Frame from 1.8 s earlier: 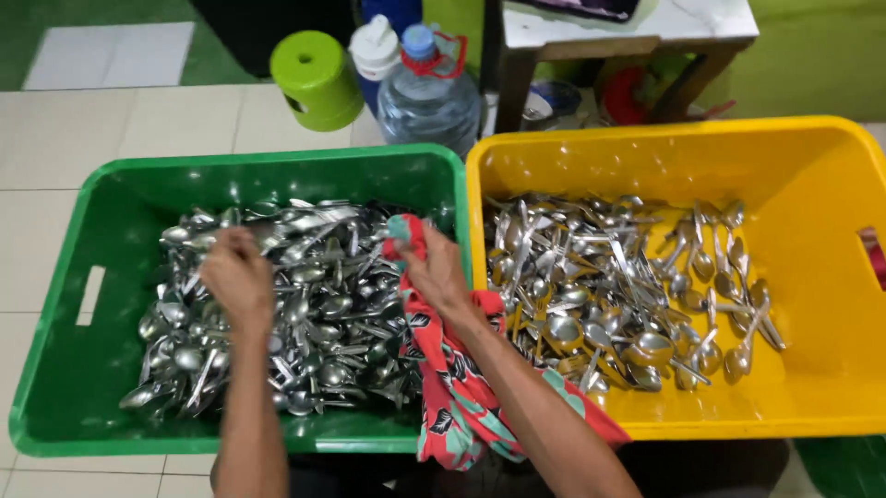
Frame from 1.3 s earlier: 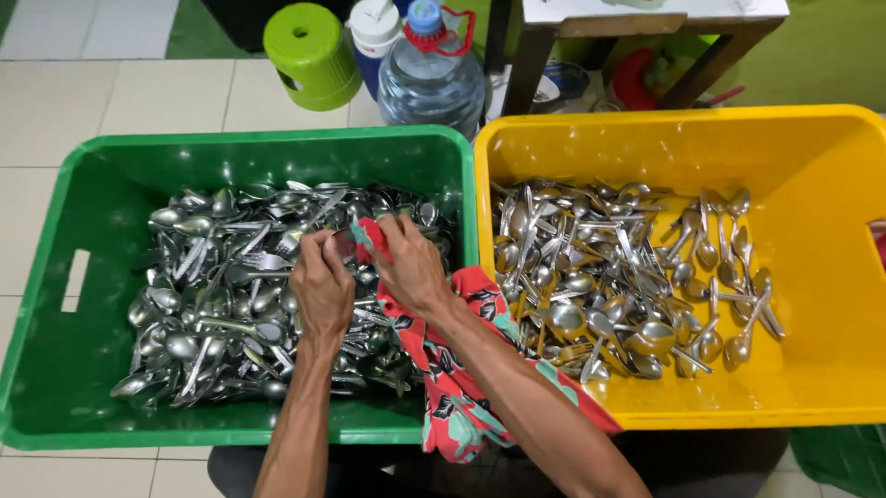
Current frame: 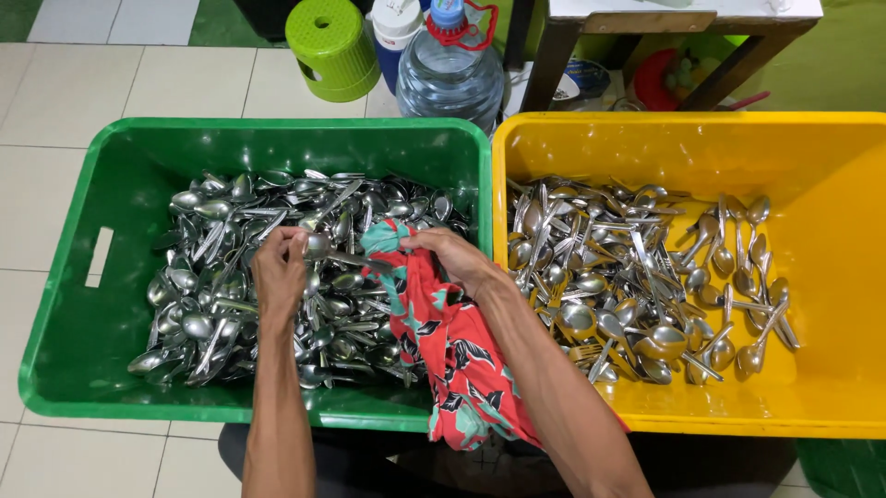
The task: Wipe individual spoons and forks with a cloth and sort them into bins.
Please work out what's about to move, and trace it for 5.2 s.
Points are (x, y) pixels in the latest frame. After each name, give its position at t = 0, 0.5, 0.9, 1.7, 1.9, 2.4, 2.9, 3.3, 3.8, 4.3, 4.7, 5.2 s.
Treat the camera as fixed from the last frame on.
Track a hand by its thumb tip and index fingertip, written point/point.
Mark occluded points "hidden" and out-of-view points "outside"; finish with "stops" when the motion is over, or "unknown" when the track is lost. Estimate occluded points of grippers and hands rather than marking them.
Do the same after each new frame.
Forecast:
steel spoon: (346, 257) (375, 280) (346, 259) (343, 253) (371, 271) (374, 269) (356, 258) (405, 197) (379, 218) (366, 227) (406, 242) (408, 237)
left hand: (299, 238)/(307, 235) (338, 247)/(346, 250) (294, 243)/(303, 246) (282, 230)/(291, 231) (334, 243)/(341, 245) (350, 240)/(354, 245) (318, 229)/(325, 229) (421, 291)/(410, 298) (390, 229)/(410, 222) (357, 252)/(380, 268) (393, 262)/(408, 287) (391, 257)/(405, 282)
right hand: (410, 249)/(414, 255) (397, 265)/(365, 250) (407, 275)/(384, 280) (437, 226)/(430, 201) (421, 240)/(400, 215) (381, 291)/(386, 289) (387, 286)/(392, 283) (408, 236)/(416, 235) (392, 259)/(402, 255) (418, 232)/(421, 216) (411, 236)/(415, 233) (447, 209)/(449, 205)

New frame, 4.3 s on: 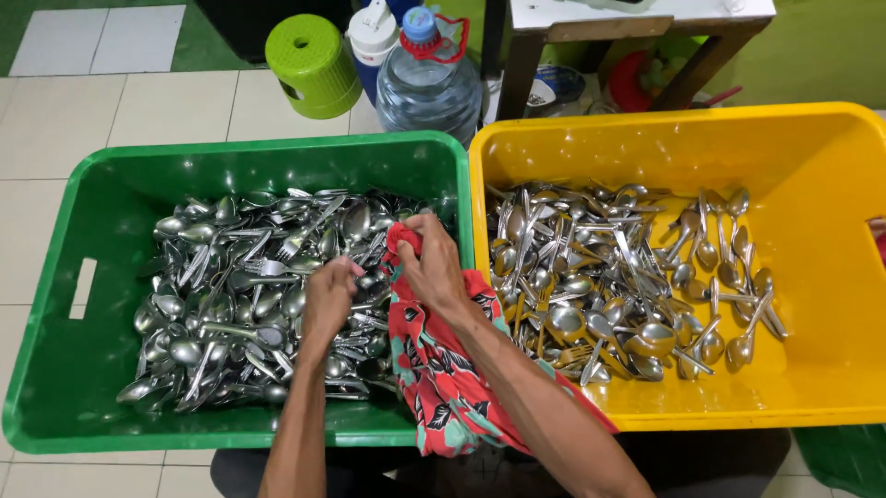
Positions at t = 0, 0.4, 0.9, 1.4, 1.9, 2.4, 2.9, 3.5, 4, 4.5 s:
steel spoon: (350, 242) (390, 255) (391, 250) (382, 252) (382, 246) (375, 250) (374, 243) (368, 238) (388, 240) (381, 228)
left hand: (342, 267)/(366, 282) (379, 275)/(394, 299) (375, 270)/(391, 294) (364, 269)/(382, 277) (373, 270)/(383, 290) (369, 278)/(375, 286) (349, 269)/(374, 276) (358, 271)/(367, 275) (378, 274)/(385, 277) (372, 265)/(386, 277)
right hand: (401, 244)/(404, 228) (395, 249)/(398, 246) (428, 220)/(430, 217) (420, 216)/(422, 209) (400, 230)/(399, 228) (382, 244)/(378, 242) (426, 216)/(424, 206) (411, 229)/(407, 220) (427, 208)/(425, 203) (432, 225)/(414, 224)

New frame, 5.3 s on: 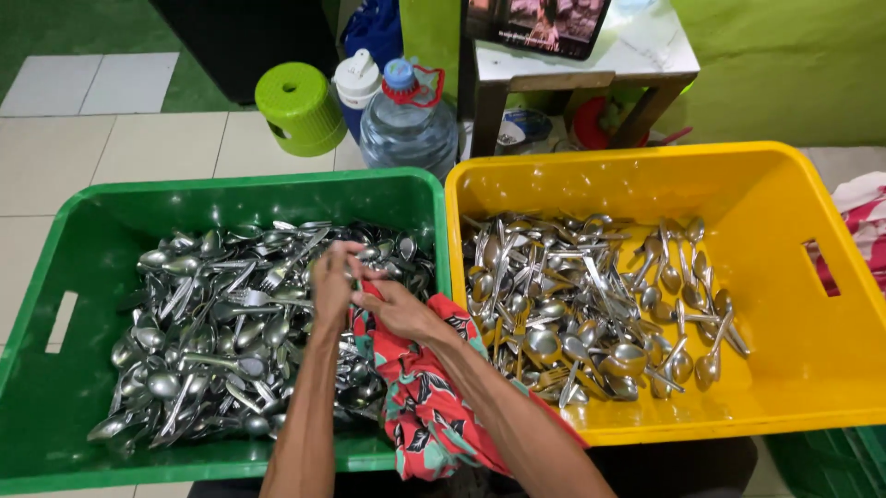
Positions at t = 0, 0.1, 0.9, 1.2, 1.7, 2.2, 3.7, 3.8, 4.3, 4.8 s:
steel spoon: (353, 277) (347, 287) (349, 283) (322, 289) (312, 287) (327, 280) (361, 289) (355, 286) (353, 276) (256, 306)
left hand: (337, 243)/(366, 249) (317, 246)/(341, 242) (332, 247)/(353, 254) (283, 260)/(302, 266) (255, 249)/(283, 230) (291, 257)/(304, 250) (367, 308)/(372, 314) (358, 308)/(360, 315) (336, 262)/(358, 261) (182, 281)/(209, 281)
right hand: (350, 296)/(358, 311) (352, 308)/(363, 320) (354, 307)/(348, 306) (351, 329)/(349, 315) (371, 300)/(361, 316) (353, 313)/(323, 286) (358, 279)/(364, 267) (355, 279)/(363, 278) (354, 281)/(343, 281) (351, 393)/(354, 377)

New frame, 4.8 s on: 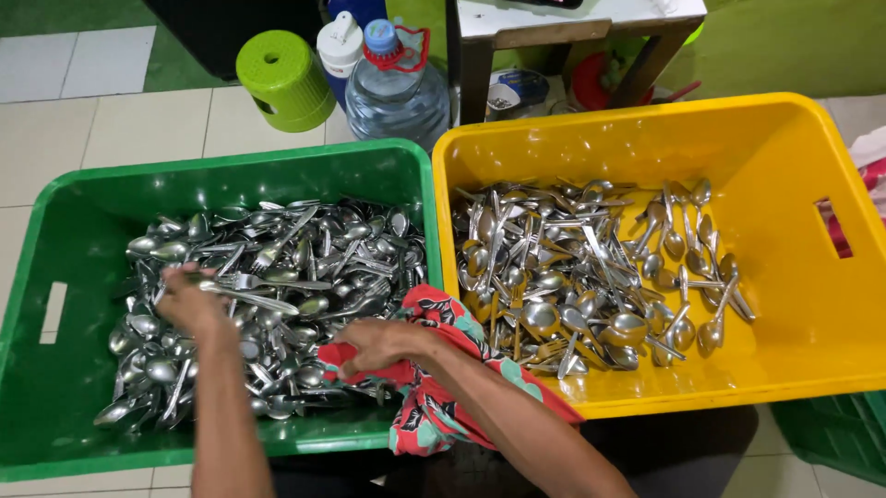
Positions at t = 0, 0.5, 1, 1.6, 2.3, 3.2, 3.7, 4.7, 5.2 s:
red and teal patterned cloth: (443, 380) (439, 382) (446, 385) (448, 387) (441, 377) (434, 367) (432, 373) stops
steel spoon: (242, 295) (554, 194) hidden hidden hidden hidden hidden hidden hidden
steel spoon: hidden hidden hidden (295, 224) (305, 293) (314, 272) (311, 280) (323, 279) (366, 211)
left hand: (166, 271)/(194, 271) (320, 180)/(337, 160) (269, 250)/(277, 250) (279, 238)/(286, 235) (283, 265)/(280, 265) (295, 251)/(302, 258) (275, 246)/(284, 249) (292, 247)/(302, 250) (331, 272)/(355, 275)
right hand: (345, 379)/(348, 362) (348, 370)/(350, 356) (349, 356)/(356, 346) (354, 354)/(360, 343) (350, 340)/(354, 327) (334, 290)/(330, 255) (344, 310)/(355, 317) (346, 306)/(356, 313) (374, 263)/(377, 273)

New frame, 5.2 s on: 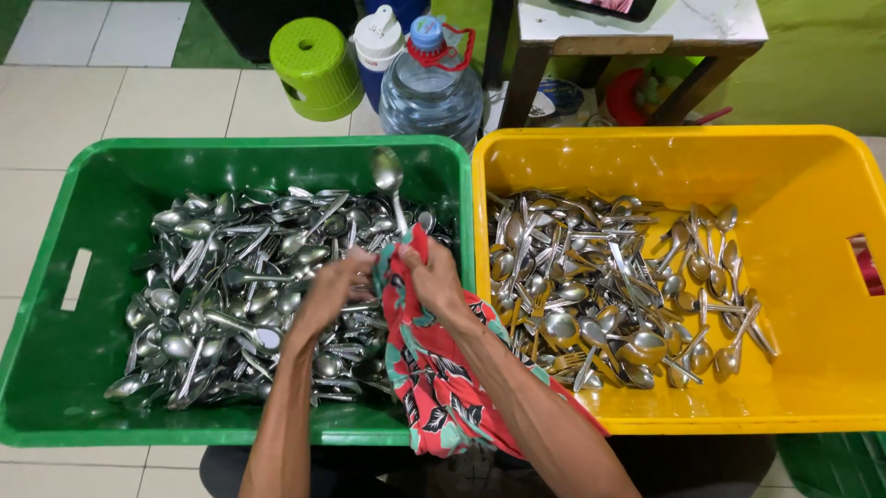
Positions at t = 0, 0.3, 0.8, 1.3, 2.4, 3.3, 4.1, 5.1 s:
red and teal patterned cloth: (443, 367) (447, 361) (449, 363) (448, 360) (449, 366) (447, 354) (455, 352) (448, 353)
steel spoon: (396, 201) (404, 190) (353, 213) (358, 227) (391, 244) (397, 243) (386, 243) (397, 232)
left hand: (356, 258)/(378, 263) (399, 282)/(405, 284) (376, 237)/(398, 226) (349, 256)/(368, 269) (381, 271)/(395, 292) (382, 270)/(397, 292) (374, 268)/(381, 275) (387, 269)/(401, 296)
right hand: (399, 253)/(401, 263) (413, 238)/(412, 250) (375, 270)/(383, 277) (396, 243)/(390, 216) (402, 225)/(404, 223) (423, 204)/(423, 203) (442, 209)/(436, 211) (389, 236)/(389, 253)

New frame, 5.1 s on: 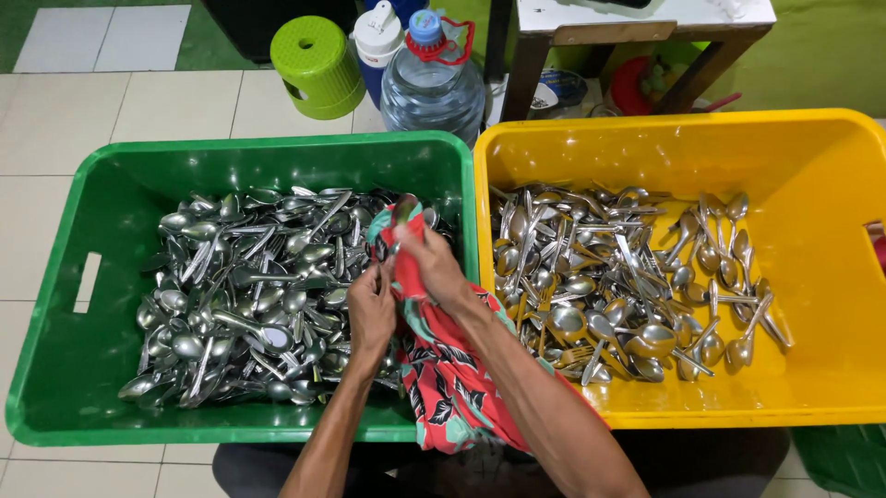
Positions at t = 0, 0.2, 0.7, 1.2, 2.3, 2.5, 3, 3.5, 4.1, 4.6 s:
red and teal patterned cloth: (448, 353) (448, 354) (451, 368) (449, 370) (464, 384) (464, 378) (464, 381) (465, 376) (455, 375) (460, 363)
steel spoon: (396, 232) (409, 225) (368, 244) (331, 285) (464, 163) hidden hidden hidden hidden hidden
steel spoon: hidden hidden hidden hidden hidden hidden hidden (334, 178) (317, 229) (344, 238)
left hand: (388, 269)/(402, 296) (391, 261)/(391, 281) (358, 211)/(381, 203) (298, 206)/(333, 217) (297, 140)/(324, 148) (345, 165)/(358, 173) (372, 221)/(374, 223) (325, 173)/(329, 166) (270, 223)/(273, 224) (324, 228)/(334, 236)
right hand: (388, 237)/(388, 254) (408, 226)/(410, 253) (364, 264)/(379, 288) (360, 285)/(379, 300) (353, 353)/(363, 349) (359, 357)/(366, 352) (371, 357)/(374, 351) (368, 349)/(375, 339) (369, 294)/(363, 282) (372, 256)/(354, 247)

